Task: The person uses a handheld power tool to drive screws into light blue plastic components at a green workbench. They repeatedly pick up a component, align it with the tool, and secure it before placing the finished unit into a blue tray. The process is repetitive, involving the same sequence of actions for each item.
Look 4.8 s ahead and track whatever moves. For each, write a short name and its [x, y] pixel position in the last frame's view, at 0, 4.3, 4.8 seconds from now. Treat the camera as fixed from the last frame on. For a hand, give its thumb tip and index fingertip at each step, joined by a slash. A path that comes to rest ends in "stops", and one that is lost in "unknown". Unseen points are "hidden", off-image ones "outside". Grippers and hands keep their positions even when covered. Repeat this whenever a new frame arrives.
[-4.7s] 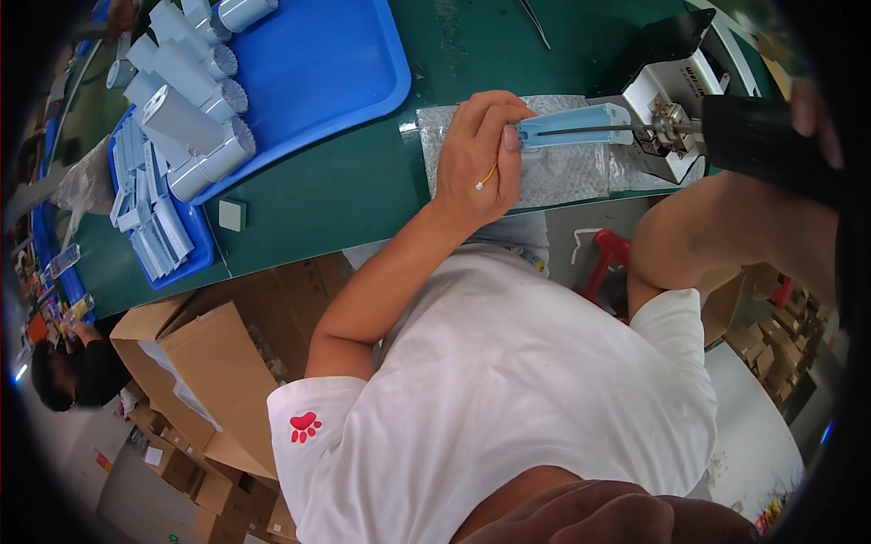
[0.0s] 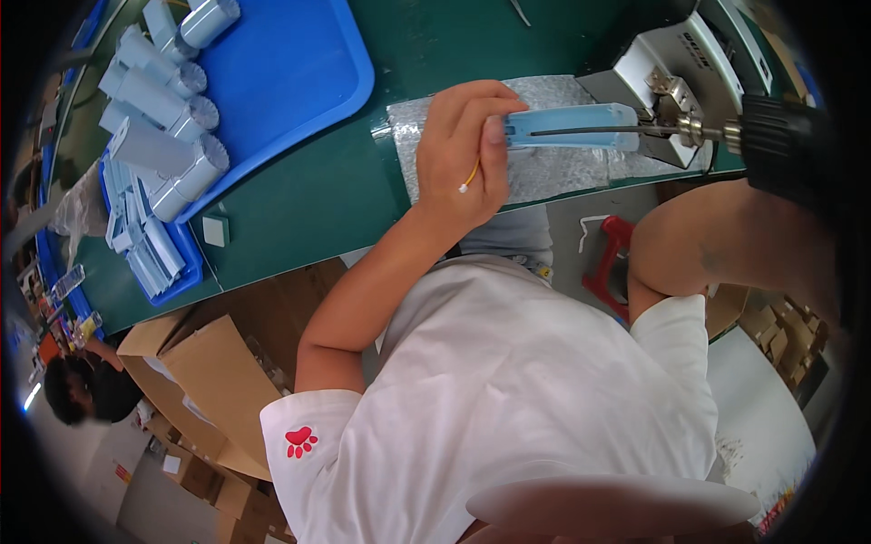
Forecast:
light blue plastic housing with wire: [558, 128] [577, 148] [576, 147]
left hand: [493, 115]/[514, 108] [510, 123]/[529, 114] [507, 121]/[528, 113]

